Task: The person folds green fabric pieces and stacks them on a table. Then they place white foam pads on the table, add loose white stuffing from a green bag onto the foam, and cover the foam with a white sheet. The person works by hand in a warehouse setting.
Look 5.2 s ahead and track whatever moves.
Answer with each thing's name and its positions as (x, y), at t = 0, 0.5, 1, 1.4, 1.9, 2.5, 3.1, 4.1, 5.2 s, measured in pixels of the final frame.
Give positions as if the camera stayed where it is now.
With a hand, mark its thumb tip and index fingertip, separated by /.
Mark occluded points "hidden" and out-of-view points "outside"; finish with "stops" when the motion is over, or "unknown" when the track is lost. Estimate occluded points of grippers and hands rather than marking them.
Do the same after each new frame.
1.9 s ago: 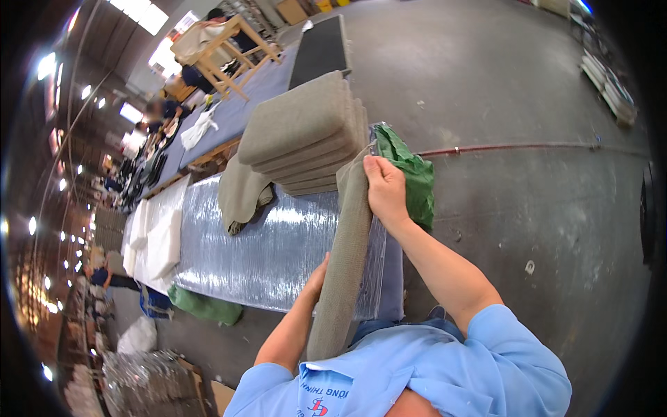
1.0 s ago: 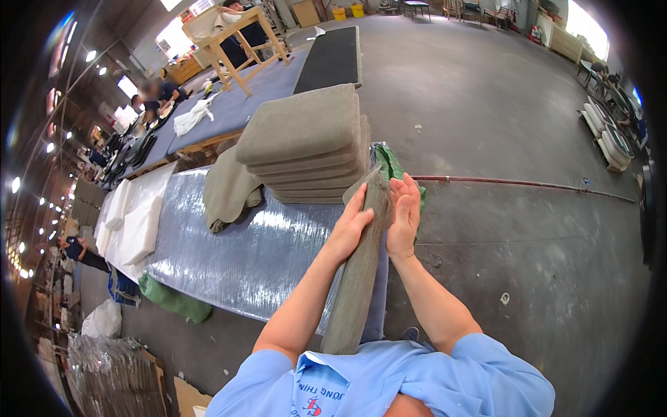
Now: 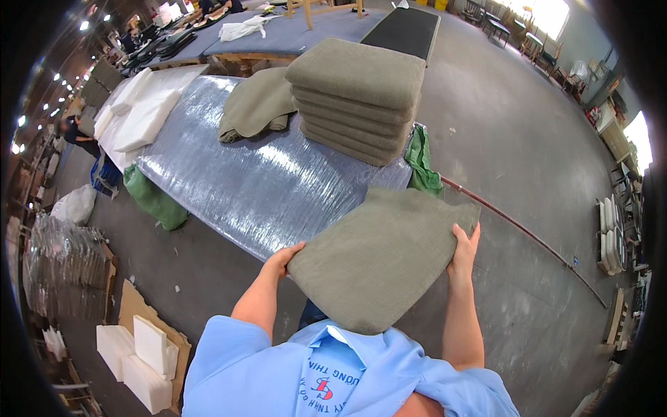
olive green fabric-covered cushion: (377, 255) (362, 252) (399, 226) (347, 275) (317, 282) (309, 287) (306, 290) (302, 299) (302, 317)
left hand: (300, 237)/(305, 250) (312, 222)/(307, 213) (345, 236)/(385, 172) (316, 293)/(346, 257) (378, 266)/(385, 258) (372, 280)/(366, 275) (374, 278)/(373, 275) (379, 287)/(373, 283) (374, 291)/(371, 289)
right hand: (454, 224)/(470, 215) (423, 274)/(420, 271) (382, 275)/(394, 266) (364, 292)/(365, 289) (374, 295)/(367, 289) (360, 291)/(354, 287) (363, 299)/(357, 296) (355, 296)/(347, 301) (356, 303)/(348, 307)

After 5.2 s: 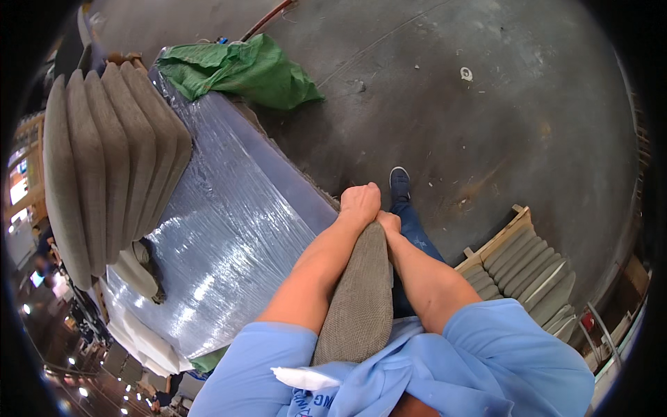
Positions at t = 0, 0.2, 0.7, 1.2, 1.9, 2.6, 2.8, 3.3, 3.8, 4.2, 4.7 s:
olive green fabric-covered cushion: (362, 294) (363, 291) (370, 297) (380, 290) (372, 323) (337, 275) (336, 278) (336, 281) (339, 286) (333, 280) (327, 275)
left hand: (372, 197)/(367, 198) (376, 187)/(367, 187) (326, 260)/(308, 256) (318, 282)/(311, 278) (303, 336)/(296, 317) outside outside outside outside outside outside
right hand: (376, 212)/(376, 218) (371, 208)/(374, 214) (359, 208)/(363, 203) (363, 173)/(373, 178) (314, 273)/(313, 260) (313, 265)/(307, 253) (313, 268)/(306, 255) (313, 270)/(306, 257) (314, 273)/(308, 259) (315, 270)/(307, 257) (315, 264)/(308, 250)

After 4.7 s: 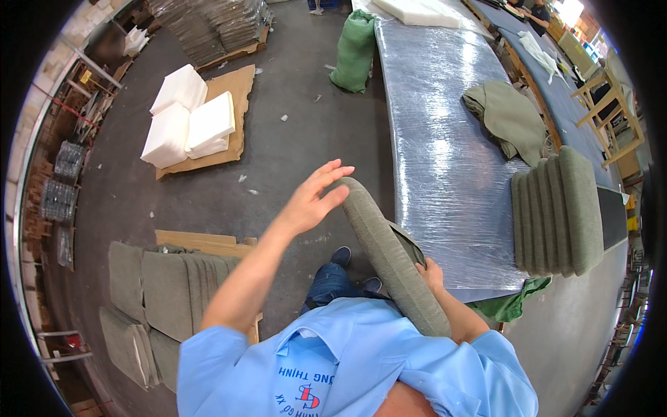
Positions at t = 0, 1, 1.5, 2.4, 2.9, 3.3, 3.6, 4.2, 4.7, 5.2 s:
olive green fabric-covered cushion: (394, 255) (402, 277) (383, 290) (399, 302) (396, 303) (390, 302) (387, 304) (381, 312) (422, 295) (431, 275)
left hand: (344, 194)/(355, 177) (394, 266)/(390, 260) (395, 251)/(393, 229) (426, 248)/(426, 244) (425, 251)/(425, 247) (417, 249)/(412, 227) (395, 254)/(372, 233) (389, 238)/(369, 231) (356, 218)/(379, 229) (378, 190)/(399, 201)
right hand: (416, 263)/(423, 263) (435, 249)/(439, 253) (434, 249)/(436, 258) (437, 267)/(441, 272) (438, 273)/(442, 276) (448, 297)/(469, 294) (435, 303)/(444, 318) (438, 296)/(441, 311) (481, 345)/(465, 327) (467, 317)/(458, 311)

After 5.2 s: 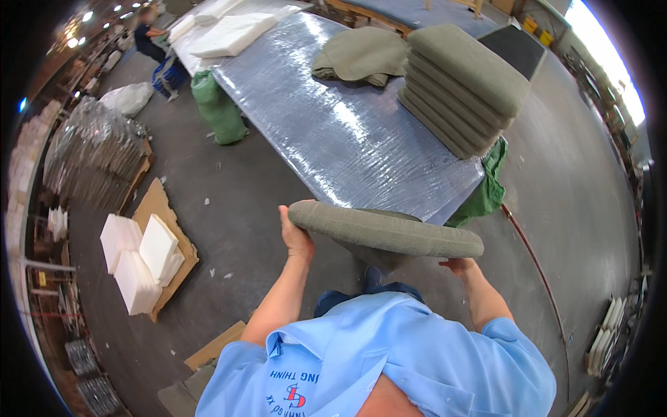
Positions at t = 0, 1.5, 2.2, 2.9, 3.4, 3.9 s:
olive green fabric-covered cushion: (384, 234) (405, 208) (392, 216) (398, 221) (399, 236) (400, 158)
left hand: (281, 207)/(306, 201) (388, 185)/(390, 188) (361, 180)/(374, 184) (376, 176)/(386, 175) (385, 177)/(394, 177) (373, 111)/(372, 91)
right hand: (452, 238)/(442, 239) (420, 196)/(403, 201) (405, 166)/(389, 169) (401, 143)/(385, 146) (403, 159)/(393, 163) (419, 98)/(414, 79)

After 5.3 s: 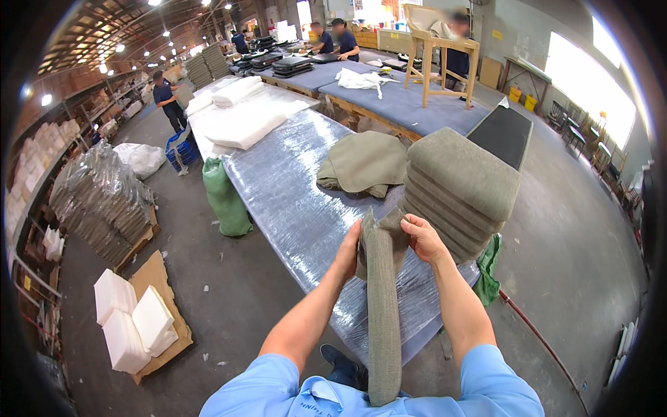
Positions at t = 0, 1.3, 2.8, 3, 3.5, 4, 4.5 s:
left hand: (363, 223)/(373, 222) (361, 194)/(364, 204) (360, 198)/(384, 219) (373, 213)/(387, 233) (383, 217)/(390, 224) (351, 208)/(353, 211) (353, 194)/(353, 207)
right hand: (401, 220)/(397, 222) (381, 217)/(372, 224) (402, 201)/(400, 216) (383, 192)/(393, 213) (369, 192)/(389, 207) (387, 212)/(381, 213) (368, 216)/(367, 226)

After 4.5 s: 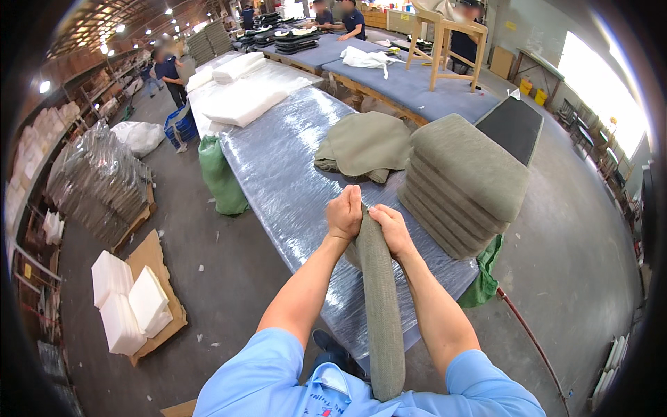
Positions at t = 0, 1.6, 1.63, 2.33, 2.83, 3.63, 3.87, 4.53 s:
olive green fabric-covered cushion: (379, 297) (350, 309) (342, 313) (373, 295) (352, 306) (354, 298) stops
left hand: (356, 184)/(355, 198) (291, 240)/(298, 243) (284, 248)/(292, 250) (317, 316)/(327, 315) (349, 317)/(365, 308) (313, 223)/(319, 219) (307, 207)/(320, 208) (315, 197)/(322, 201)
right hand: (371, 209)/(369, 220) (434, 316)/(433, 327) (437, 317)/(430, 327) (459, 233)/(436, 238) (368, 369)/(361, 366) (362, 204)/(362, 198) (356, 208)/(353, 218) (348, 201)/(338, 212)

